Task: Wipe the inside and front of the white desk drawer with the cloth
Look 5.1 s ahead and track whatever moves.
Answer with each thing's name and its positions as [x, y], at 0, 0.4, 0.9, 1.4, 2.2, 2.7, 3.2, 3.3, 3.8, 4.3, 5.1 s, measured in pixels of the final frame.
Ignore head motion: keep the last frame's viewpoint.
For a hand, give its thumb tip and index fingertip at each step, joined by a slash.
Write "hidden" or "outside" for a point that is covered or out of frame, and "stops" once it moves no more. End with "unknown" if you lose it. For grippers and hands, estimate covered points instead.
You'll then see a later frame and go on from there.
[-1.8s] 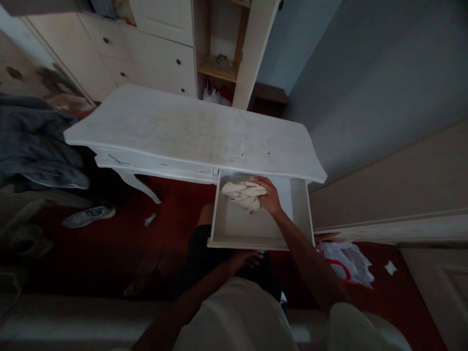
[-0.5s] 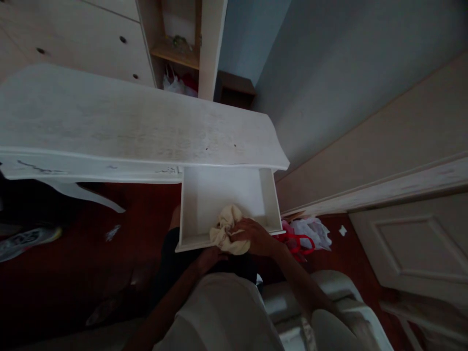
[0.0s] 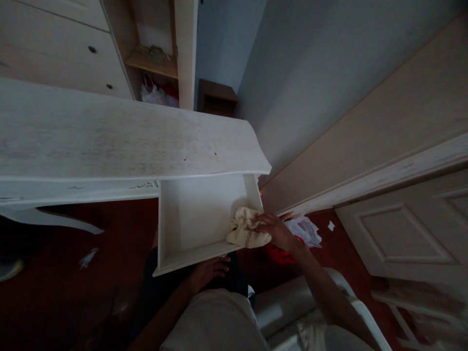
cream cloth: [247, 229] [240, 210] [236, 199] [222, 204] [211, 227] [192, 222] [198, 203] [204, 203] [229, 200] [227, 225] [222, 228]
right hand: [263, 232]/[251, 231] [244, 202]/[239, 203] [237, 185]/[232, 185] [218, 202]/[219, 187] [208, 238]/[221, 206] [183, 216]/[186, 195] [196, 194]/[193, 181] [203, 193]/[202, 180] [236, 189]/[239, 186] [237, 213]/[238, 212] [223, 224]/[232, 216]

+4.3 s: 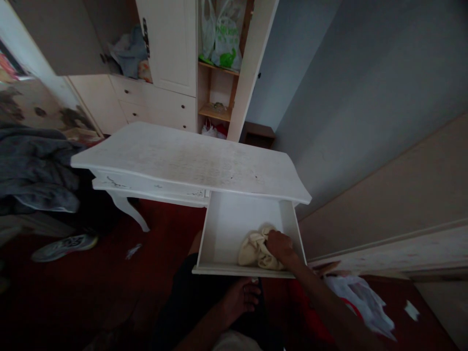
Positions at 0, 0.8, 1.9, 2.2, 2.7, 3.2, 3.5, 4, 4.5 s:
cream cloth: [258, 249] [254, 250] [228, 210] [227, 213] [226, 235] [217, 220] [206, 247] [241, 259] [285, 268]
right hand: [271, 238]/[271, 238] [256, 245]/[265, 240] [218, 200]/[225, 197] [217, 206]/[225, 199] [218, 236]/[217, 221] [214, 218]/[209, 200] [205, 255]/[195, 239] [241, 274]/[229, 255] [289, 286]/[283, 267]

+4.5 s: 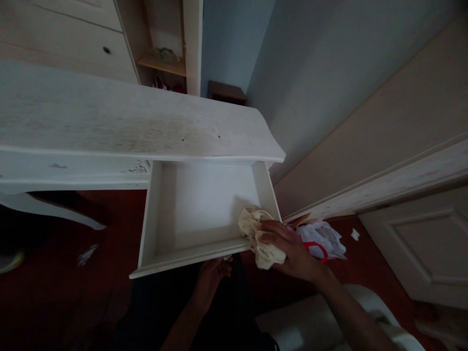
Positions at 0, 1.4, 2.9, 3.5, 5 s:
cream cloth: [260, 237] [239, 174] [232, 130] stops
right hand: [266, 256]/[257, 238] [246, 173]/[240, 156] [259, 125]/[259, 120] [257, 140]/[260, 137] [259, 140]/[261, 138]

